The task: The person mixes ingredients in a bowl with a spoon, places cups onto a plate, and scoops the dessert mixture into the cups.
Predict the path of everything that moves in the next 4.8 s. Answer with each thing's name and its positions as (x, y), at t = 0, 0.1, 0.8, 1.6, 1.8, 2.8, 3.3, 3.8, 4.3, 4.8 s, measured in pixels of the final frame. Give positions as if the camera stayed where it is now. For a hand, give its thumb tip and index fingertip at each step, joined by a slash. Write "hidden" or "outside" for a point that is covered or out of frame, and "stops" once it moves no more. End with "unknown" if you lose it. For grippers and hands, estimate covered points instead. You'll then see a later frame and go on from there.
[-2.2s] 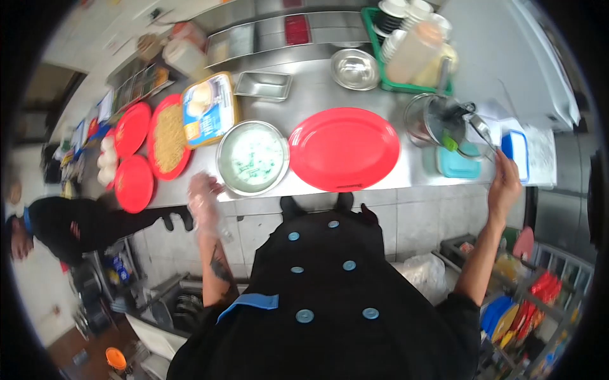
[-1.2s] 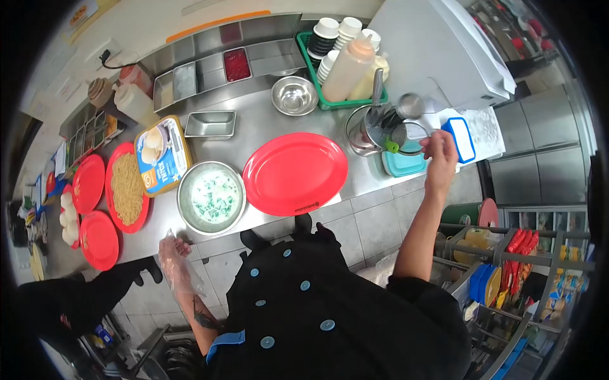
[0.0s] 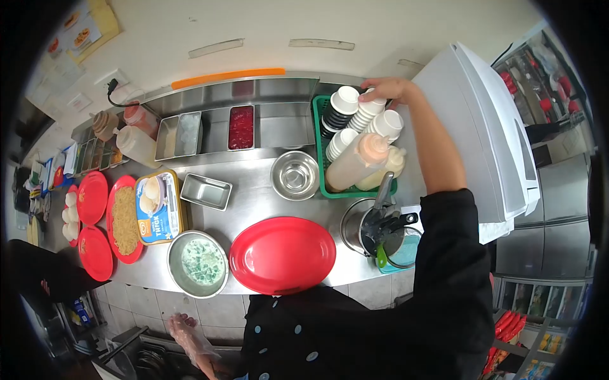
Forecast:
small white cup: (345, 99) (345, 99) (345, 99) (345, 99) (345, 99) (349, 91) (275, 266) (300, 274) (306, 277) (306, 277)
small white cup: hidden hidden (391, 115) (363, 171) (287, 226) (246, 287) (240, 307) (249, 323) (271, 303) (263, 257)
small white cup: hidden hidden (398, 117) (369, 187) (297, 229) (261, 293) (253, 314) (256, 331) (265, 304) (258, 306)
small white cup: hidden hidden (405, 119) (375, 200) (306, 237) (268, 298) (258, 319) hidden hidden hidden
small white cup: (388, 123) (388, 123) (415, 122) (382, 221) (316, 251) (273, 303) (261, 324) hidden hidden hidden
left hand: (173, 314)/(178, 315) (175, 313)/(180, 314) (167, 306)/(171, 305) (293, 274)/(287, 248) (287, 261)/(289, 222) (254, 305)/(243, 272) (249, 326)/(237, 291) (258, 343)/(245, 308) (286, 322)/(261, 296) (276, 316)/(246, 296)
right hand: (362, 100)/(364, 89) (363, 99)/(369, 90) (394, 106)/(411, 92) (414, 210)/(385, 130) (297, 271)/(308, 198) (347, 99)/(333, 80) (279, 272)/(268, 250) (301, 287)/(301, 260) (270, 323)/(251, 290) (268, 272)/(253, 241)

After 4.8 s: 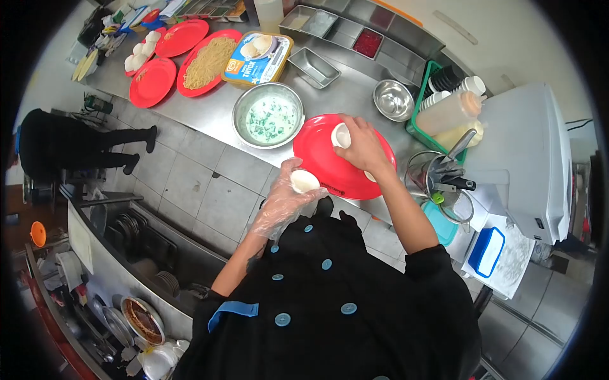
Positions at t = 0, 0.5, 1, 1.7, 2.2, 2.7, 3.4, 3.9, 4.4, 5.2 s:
metal measuring scoop: hidden hidden hidden hidden hidden hidden (446, 183) (449, 182) (464, 199) (263, 130)
steel mixing bowl with green and white dessert: (268, 116) (268, 116) (268, 116) (268, 116) (268, 116) (268, 116) (268, 116) (268, 116) (268, 116) (261, 131)
small white cup: (341, 136) (361, 141) stops
small white cup: (304, 181) (350, 163) (350, 170) stops
small white cup: hidden (276, 177) (300, 198) (328, 136) stops
small white cup: hidden hidden hidden (306, 175) (325, 161) stops
left hand: (324, 192)/(302, 162) (295, 188)/(274, 157) (308, 216)/(307, 163) (317, 190)/(301, 146) (337, 179)/(328, 147) (315, 177)/(307, 157) (241, 184)/(248, 179) (224, 171)/(228, 165) (220, 160)/(224, 155) (235, 145)/(243, 139)
right hand: (337, 151)/(342, 116) (351, 175)/(350, 141) (305, 223)/(289, 178) (327, 153)/(318, 112) (371, 159)/(372, 122) (369, 208)/(360, 200) (449, 189)/(456, 190) (471, 194)/(473, 197) (469, 225)/(469, 227) (294, 139)/(291, 131)

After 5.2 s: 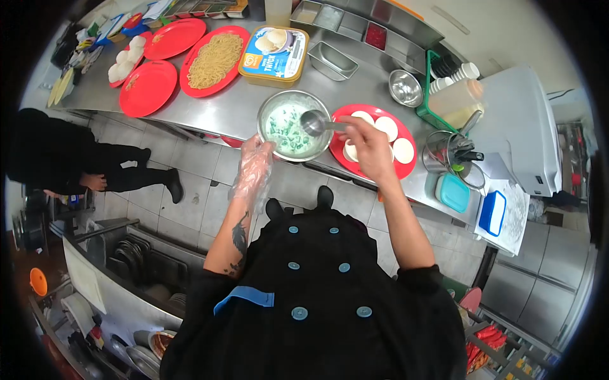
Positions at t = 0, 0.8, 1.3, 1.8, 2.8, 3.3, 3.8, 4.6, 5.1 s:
metal measuring scoop: (316, 123) (305, 119) (327, 104) (310, 96) (317, 105) (314, 119) (333, 110) (350, 136) (379, 120)
steel mixing bowl with green and white dessert: (295, 125) (290, 127) (312, 115) (312, 118) (311, 120) (313, 122) (307, 116) (352, 135) (366, 126)
left hand: (273, 142)/(279, 135) (269, 155)/(271, 143) (290, 139)/(292, 127) (284, 140)/(285, 127) (283, 145)/(286, 130) (287, 149)/(288, 136) (275, 143)/(277, 132) (323, 151)/(330, 143) (343, 136)/(344, 130)
right hand: (351, 129)/(345, 122) (347, 116)/(338, 119) (352, 126)/(343, 114) (349, 112)/(334, 99) (358, 126)/(345, 114) (358, 113)/(350, 113) (383, 138)/(372, 123) (384, 130)/(374, 131) (417, 134)/(407, 131)

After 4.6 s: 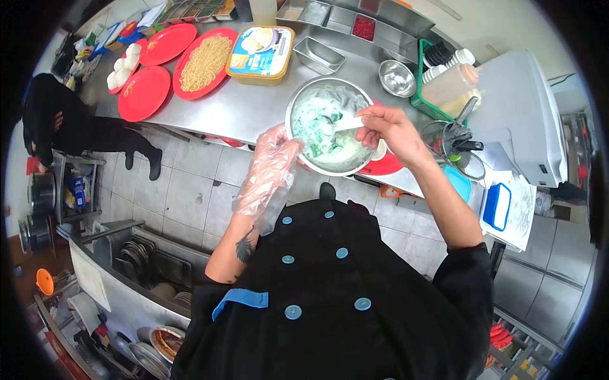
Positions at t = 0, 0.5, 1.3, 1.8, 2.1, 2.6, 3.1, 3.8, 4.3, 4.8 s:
metal measuring scoop: (329, 127) (360, 109) (387, 113) (381, 104) (385, 110) (359, 137) (372, 127) (373, 133) (377, 127) (382, 133)
steel mixing bowl with green and white dessert: (333, 126) (350, 116) (372, 122) (373, 132) (369, 131) (370, 136) (369, 133) (367, 132) stops
left hand: (301, 144)/(309, 136) (319, 127)/(322, 121) (345, 128)/(350, 123) (343, 139)/(351, 135) (340, 139)/(348, 132) (345, 147)/(353, 141) (342, 141)/(349, 134) (337, 141)/(345, 133) (335, 143)/(343, 136) (334, 146)/(343, 139)
right hand: (365, 119)/(355, 120) (402, 121)/(391, 119) (423, 126)/(414, 121) (424, 119)/(414, 116) (414, 129)/(407, 121) (396, 134)/(387, 134) (413, 134)/(404, 134) (412, 134)/(404, 136) (416, 131)/(407, 131) (423, 128)/(414, 130)

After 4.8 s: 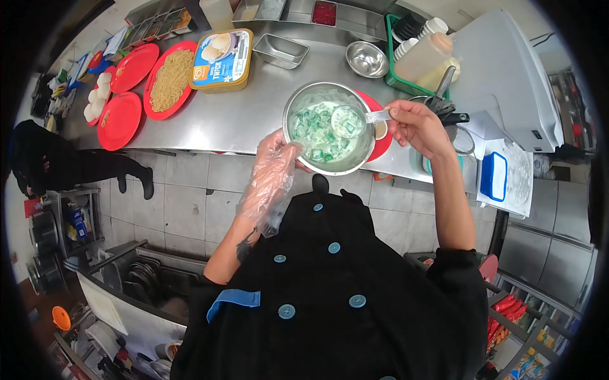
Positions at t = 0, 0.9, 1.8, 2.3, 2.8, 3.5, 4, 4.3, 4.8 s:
metal measuring scoop: (350, 122) (348, 131) (352, 120) (336, 109) (333, 99) (326, 117) (320, 123) (321, 142) (337, 117)
right hand: (394, 109)/(385, 113) (389, 125)/(380, 127) (389, 120)/(379, 121) (371, 127)/(364, 117) (380, 131)/(369, 112) (370, 132)/(353, 117) (357, 131)/(347, 120) (354, 134)/(347, 132) (382, 115)/(372, 117)

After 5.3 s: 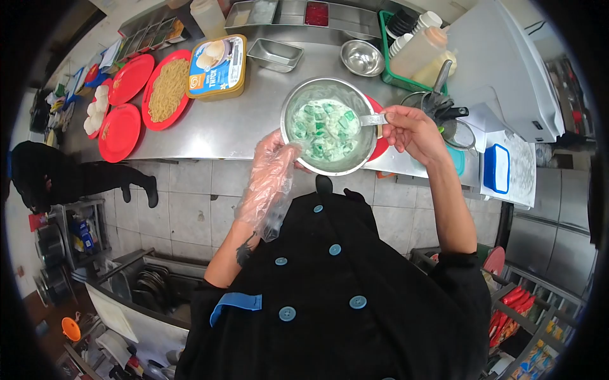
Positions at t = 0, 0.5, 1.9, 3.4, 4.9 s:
metal measuring scoop: (345, 123) (354, 138) (364, 128) (383, 120) (349, 119)
steel mixing bowl with green and white dessert: (328, 126) (333, 127) (349, 126) (281, 119) (340, 118)
left hand: (300, 146)/(307, 136) (304, 146)/(311, 135) (321, 143)/(324, 129) (247, 148)/(250, 133) (317, 132)/(320, 123)
right hand: (390, 113)/(381, 118) (392, 118)/(384, 123) (403, 131)/(394, 132) (402, 143)/(401, 133) (377, 142)/(368, 126)

